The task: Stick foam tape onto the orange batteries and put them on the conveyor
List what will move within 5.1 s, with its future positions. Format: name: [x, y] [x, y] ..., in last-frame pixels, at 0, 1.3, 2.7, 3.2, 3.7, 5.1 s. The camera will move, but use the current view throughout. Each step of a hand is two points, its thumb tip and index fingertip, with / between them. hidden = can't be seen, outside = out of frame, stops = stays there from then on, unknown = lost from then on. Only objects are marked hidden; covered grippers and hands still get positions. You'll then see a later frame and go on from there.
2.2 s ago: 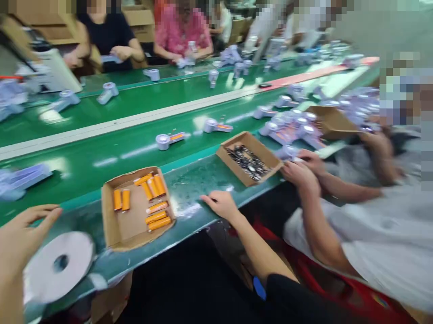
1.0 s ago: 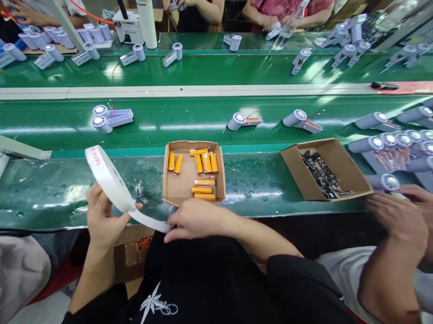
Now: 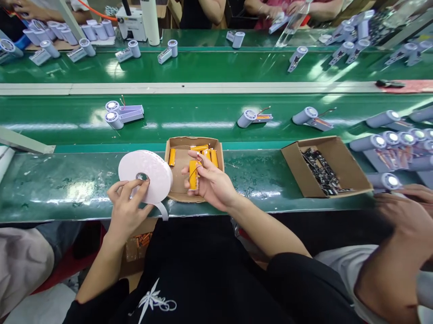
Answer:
white foam tape roll: [145, 176] [152, 177] [127, 182] [137, 183] [137, 183] [131, 176]
orange battery: [194, 175] [200, 176] [297, 139] [248, 127] [206, 116] [245, 131]
lavender handheld fan housing: [122, 118] [122, 118] [122, 118] [156, 121] [176, 129] [238, 124]
left hand: [148, 195]/[151, 180] [155, 194]/[159, 180] [139, 196]/[134, 185] [153, 124]/[156, 126] [173, 127]/[173, 128] [133, 194]/[131, 179]
right hand: [195, 163]/[184, 156] [195, 177]/[189, 169] [289, 145]/[305, 137] unknown

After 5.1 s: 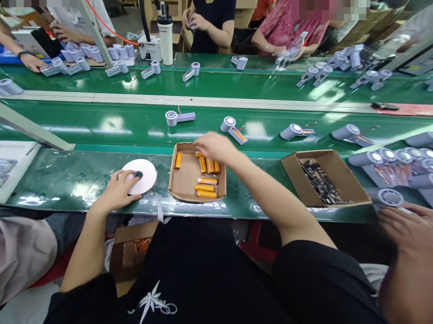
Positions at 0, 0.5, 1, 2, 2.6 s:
white foam tape roll: [139, 176] [147, 170] [156, 170] [144, 179] [133, 180]
orange battery: [178, 160] [183, 162] [190, 170] [297, 151] [295, 182]
lavender handheld fan housing: [179, 118] [179, 118] [179, 118] [179, 118] [213, 114]
left hand: [140, 193]/[139, 179] [150, 189]/[147, 175] [152, 188]/[163, 174] [152, 199]/[146, 185] [210, 110]/[200, 113]
right hand: [201, 148]/[197, 146] [183, 167]/[180, 164] [182, 182]/[180, 161] [275, 153]/[269, 143] [288, 183]/[310, 177]

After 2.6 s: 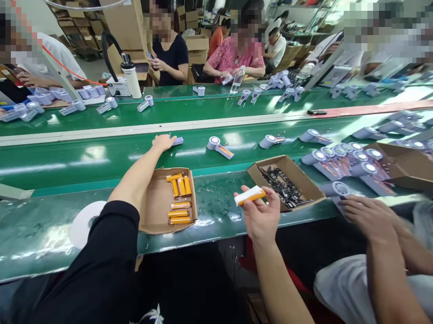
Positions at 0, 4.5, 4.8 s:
left hand: [175, 135]/[169, 138] outside [142, 318]/[142, 315]
right hand: [245, 198]/[262, 189] [135, 320]/[138, 322] [144, 309]/[144, 304]

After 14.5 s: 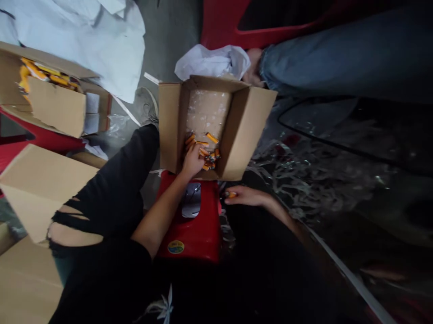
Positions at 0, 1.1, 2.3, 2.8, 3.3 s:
left hand: [197, 155]/[201, 148] [202, 159]/[201, 145] [194, 149]/[195, 141] stops

